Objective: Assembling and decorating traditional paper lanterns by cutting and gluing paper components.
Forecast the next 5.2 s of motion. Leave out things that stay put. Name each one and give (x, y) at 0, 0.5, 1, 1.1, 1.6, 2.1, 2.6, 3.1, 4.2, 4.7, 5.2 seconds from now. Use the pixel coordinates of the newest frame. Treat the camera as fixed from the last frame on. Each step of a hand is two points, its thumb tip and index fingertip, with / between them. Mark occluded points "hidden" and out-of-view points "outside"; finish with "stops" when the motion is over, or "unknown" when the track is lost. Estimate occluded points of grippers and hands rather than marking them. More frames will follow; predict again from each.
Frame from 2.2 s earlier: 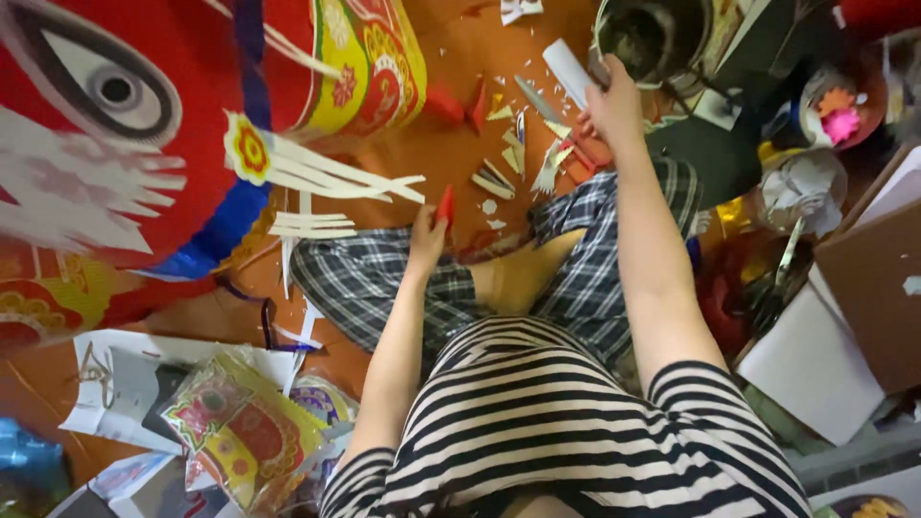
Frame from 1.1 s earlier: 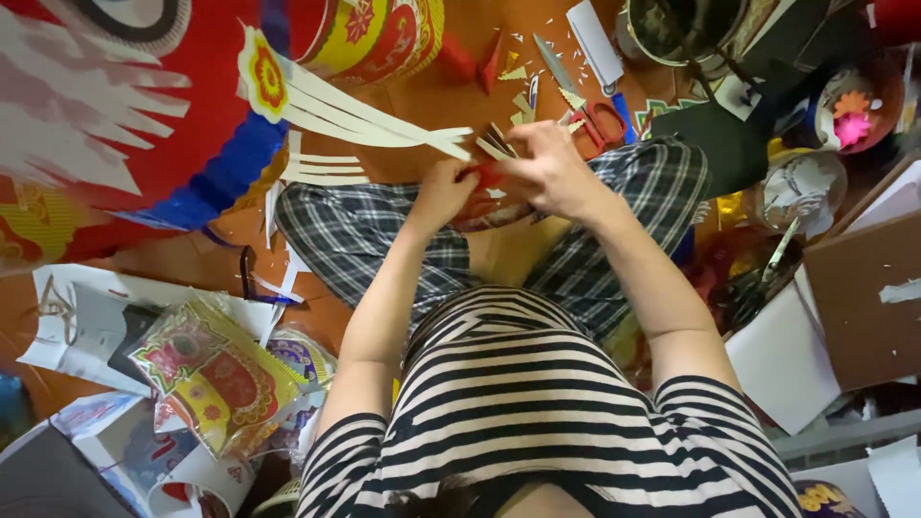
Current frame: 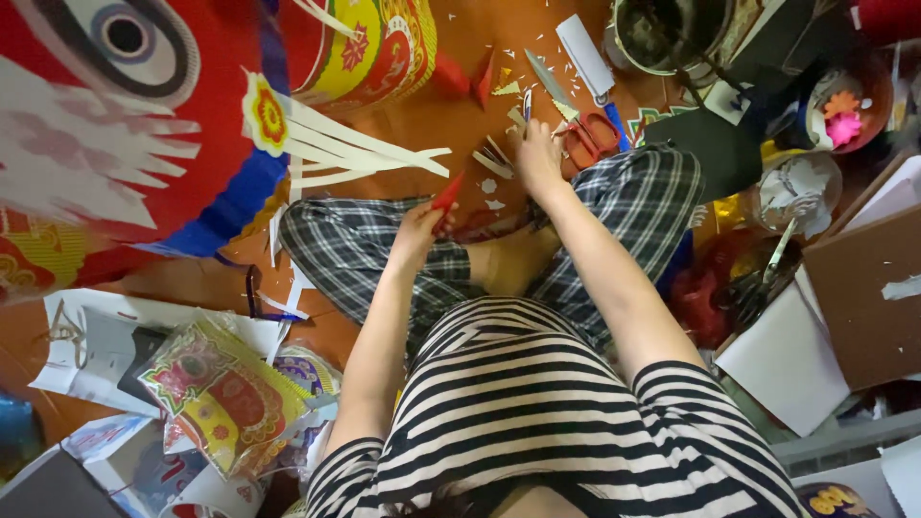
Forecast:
red paper horse ear: (448, 194) (456, 163) (467, 168) (467, 168) (482, 161) (483, 167) (477, 207) stops
red paper horse ear: (484, 79) (484, 79) (484, 79) (484, 79) (484, 79) (484, 79) (499, 87) (490, 131) (470, 166) (465, 146) (463, 156)
dark glue sticks: (705, 60) (705, 60) (705, 60) (705, 60) (705, 60) (705, 60) (705, 60) (705, 60) (689, 25) (614, 103) (535, 154)
small yellow paper triangle: (554, 131) (518, 147) (484, 157) (483, 157) hidden hidden hidden hidden hidden hidden hidden
left hand: (445, 207)/(449, 203) (465, 169)/(459, 161) (489, 181)/(483, 160) (489, 181)/(481, 160) (485, 176)/(486, 170) (484, 183)/(484, 178) (472, 204)/(455, 178) (481, 166)/(474, 151) (450, 179)/(460, 176) (471, 172)/(466, 155) (478, 175)/(464, 153)
right hand: (523, 145)/(522, 140) (509, 157)/(514, 152) (481, 153)/(489, 154) (481, 152)/(489, 154) (487, 168)/(513, 95) (497, 165)/(517, 99) (501, 128)/(491, 96) (499, 174)/(486, 150) (676, 58)/(682, 50) (645, 151)/(636, 125) (581, 182)/(573, 170)

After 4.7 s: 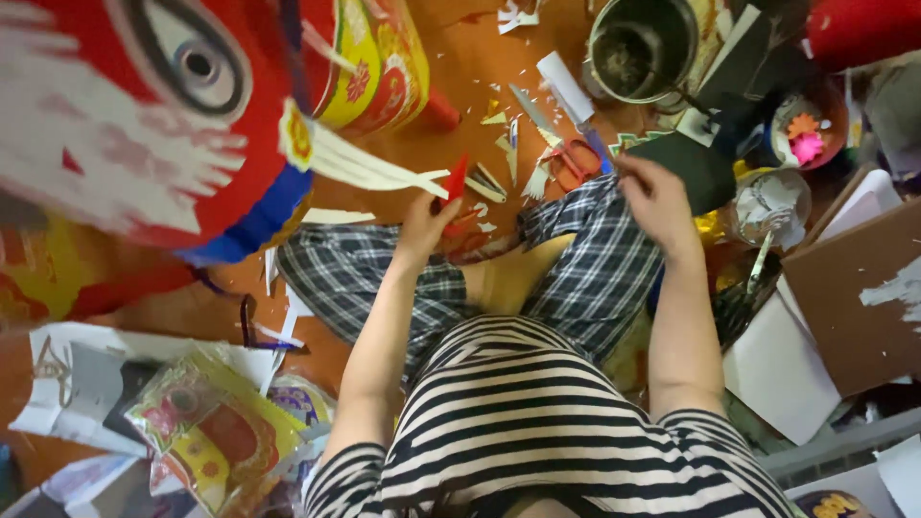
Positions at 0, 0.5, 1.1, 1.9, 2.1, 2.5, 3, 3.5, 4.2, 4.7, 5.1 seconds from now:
red paper horse ear: (455, 181) (453, 190) (453, 195) (454, 192) (464, 186) (474, 188) (479, 189) (486, 191) (481, 201) (477, 189) (468, 198)
dark glue sticks: (593, 144) (522, 191) (668, 59) (669, 83) (669, 83) (669, 83) (669, 83) (669, 83) (669, 83) (669, 83) (667, 104)
small yellow paper triangle: (504, 144) (504, 144) (504, 144) (505, 140) (507, 142) (488, 183) hidden hidden (483, 206) (478, 189) hidden
left hand: (460, 205)/(455, 188) (466, 208)/(452, 186) (457, 213)/(445, 193) (463, 212)/(448, 195) (473, 207)/(457, 188) (485, 211)/(476, 185) (486, 208)/(481, 191) (482, 205)/(484, 200) (479, 206)/(479, 208) (470, 224)/(477, 204) (468, 224)/(466, 209)
right hand: (623, 185)/(614, 162) (565, 215)/(557, 204) (672, 83)/(673, 66) (512, 160)/(515, 159) (505, 171)/(509, 164) (479, 192)/(489, 192) (481, 187)/(506, 149) (482, 197)/(496, 153) (493, 188)/(507, 148) (489, 178)/(496, 143) (600, 122)/(598, 113)

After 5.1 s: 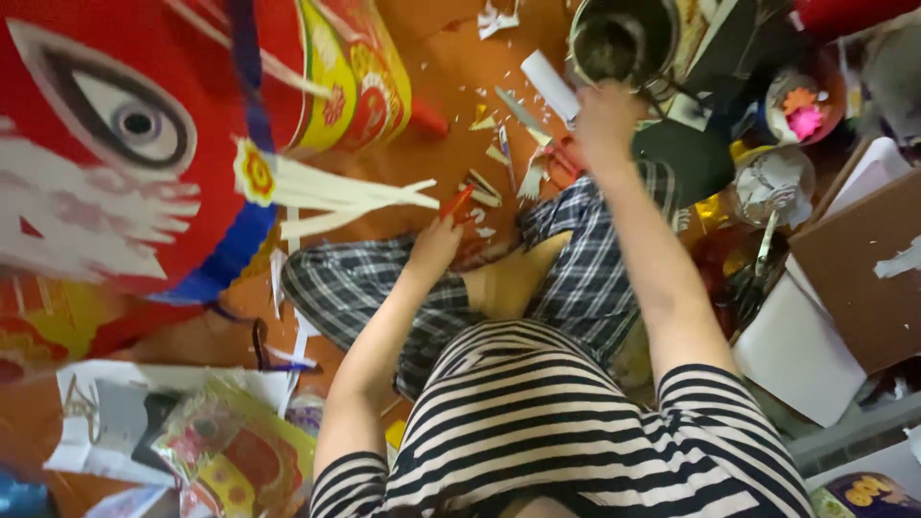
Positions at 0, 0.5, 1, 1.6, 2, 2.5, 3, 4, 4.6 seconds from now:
red paper horse ear: (456, 203) (439, 215) (446, 223) (435, 200) (438, 166) (445, 181) (437, 186) (442, 180) (443, 150)
dark glue sticks: (640, 89) (664, 63) (642, 45) (604, 113) (501, 193) (511, 210) (643, 65) (625, 85) (538, 180)
left hand: (460, 229)/(457, 214) (441, 242)/(438, 237) (443, 243)/(441, 241) (448, 217)/(445, 214) (445, 178)/(453, 176) (440, 188)/(443, 184) (450, 196)/(447, 194) (437, 200)/(445, 193) (442, 175)/(449, 182)
right hand: (579, 114)/(576, 105) (652, 88)/(660, 82) (647, 85)/(650, 89) (634, 135)/(622, 125) (554, 208)/(543, 195) (550, 222)/(542, 210) (663, 72)/(676, 65) (644, 114)/(648, 106) (587, 218)/(576, 203)

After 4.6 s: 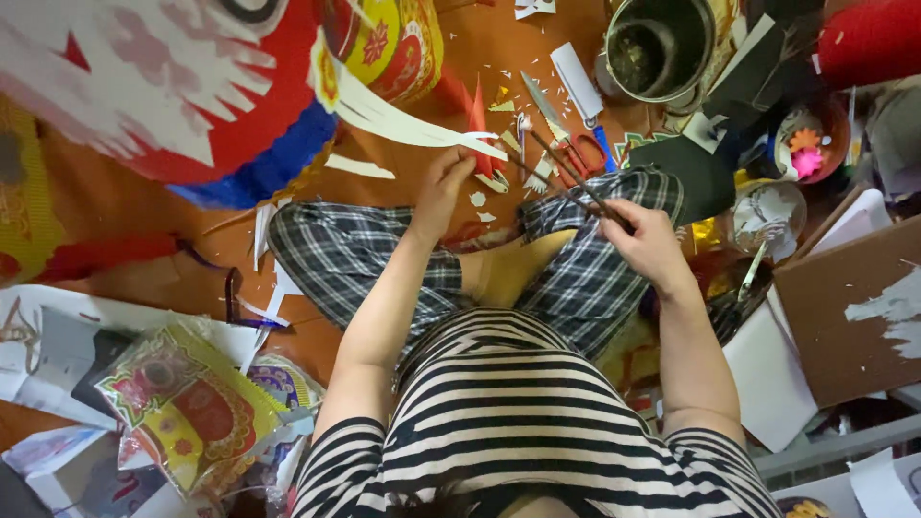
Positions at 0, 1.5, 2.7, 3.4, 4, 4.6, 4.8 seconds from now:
red paper horse ear: hidden hidden hidden hidden (469, 185) outside hidden
red paper horse ear: (479, 132) (463, 134) (470, 138) (493, 166) (544, 114) hidden hidden
dark glue sticks: (573, 180) (551, 205) (559, 202) (698, 83) (746, 190) stops
left hand: (473, 158)/(478, 166) (469, 160)/(476, 161) (467, 143)/(469, 140) (495, 175)/(497, 176) (467, 204)/(473, 172) unknown
right hand: (603, 227)/(595, 211) (575, 234)/(568, 218) (567, 232)/(563, 219) (651, 98)/(660, 63) (534, 152)/(545, 139) unknown

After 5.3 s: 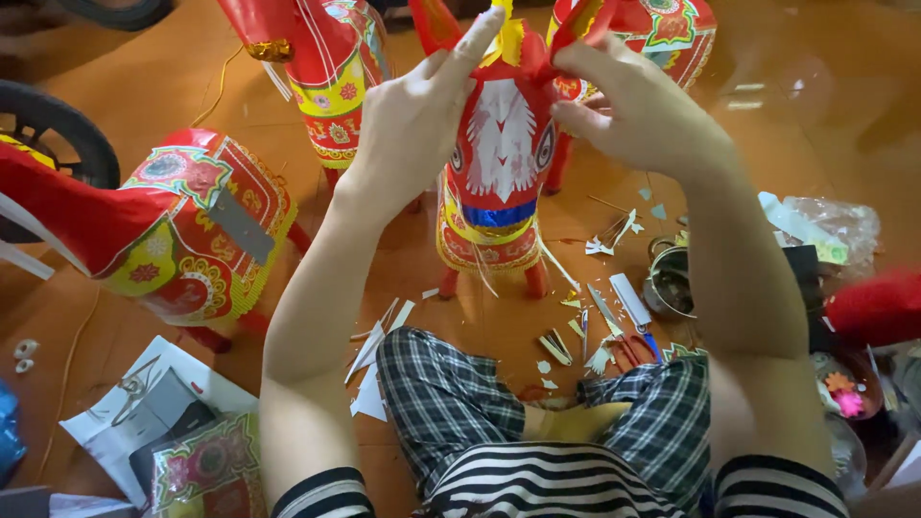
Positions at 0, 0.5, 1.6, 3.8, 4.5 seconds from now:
red paper horse ear: (576, 24) (576, 36) (580, 53) hidden hidden
left hand: (464, 81)/(491, 15) (470, 109)/(490, 16) (475, 124)/(503, 56) (526, 72)/(525, 59) (453, 184)/(449, 155)
right hand: (563, 113)/(556, 68) (571, 116)/(560, 71) (589, 130)/(569, 86) (554, 113)/(550, 83) (514, 261)/(500, 234)

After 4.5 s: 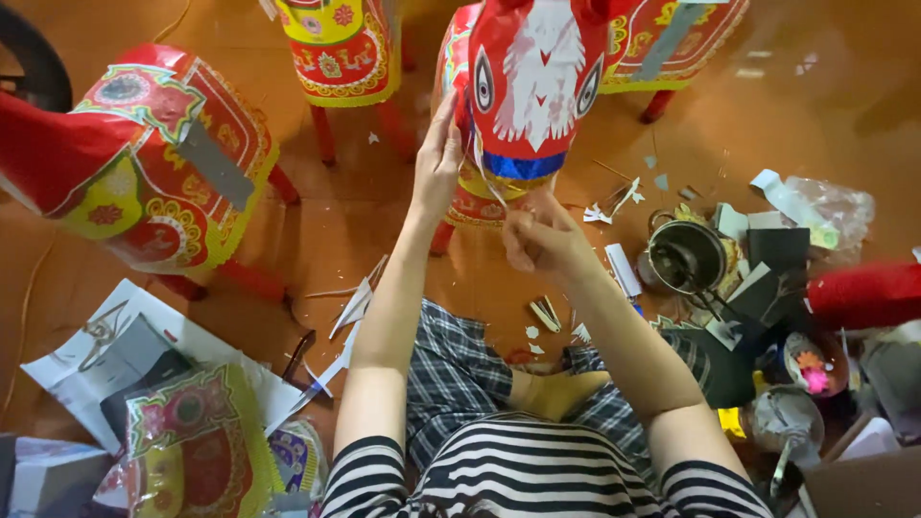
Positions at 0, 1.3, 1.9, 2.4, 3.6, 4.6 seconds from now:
red paper horse with blue noseband: (521, 108) (395, 111) (417, 138) stops
pink paper flower: (815, 380) (815, 380) (818, 382) (820, 383) (872, 369) (539, 319)
left hand: (460, 130)/(457, 96) (397, 210)/(402, 201) (507, 315)/(512, 312) (498, 340)/(502, 339) (513, 349)/(517, 345) (534, 338)/(536, 313)
right hand: (524, 219)/(509, 188) (581, 126)/(550, 100) (741, 382)/(733, 383) (815, 391)/(812, 392) (876, 376)/(878, 380) (540, 337)/(545, 332)

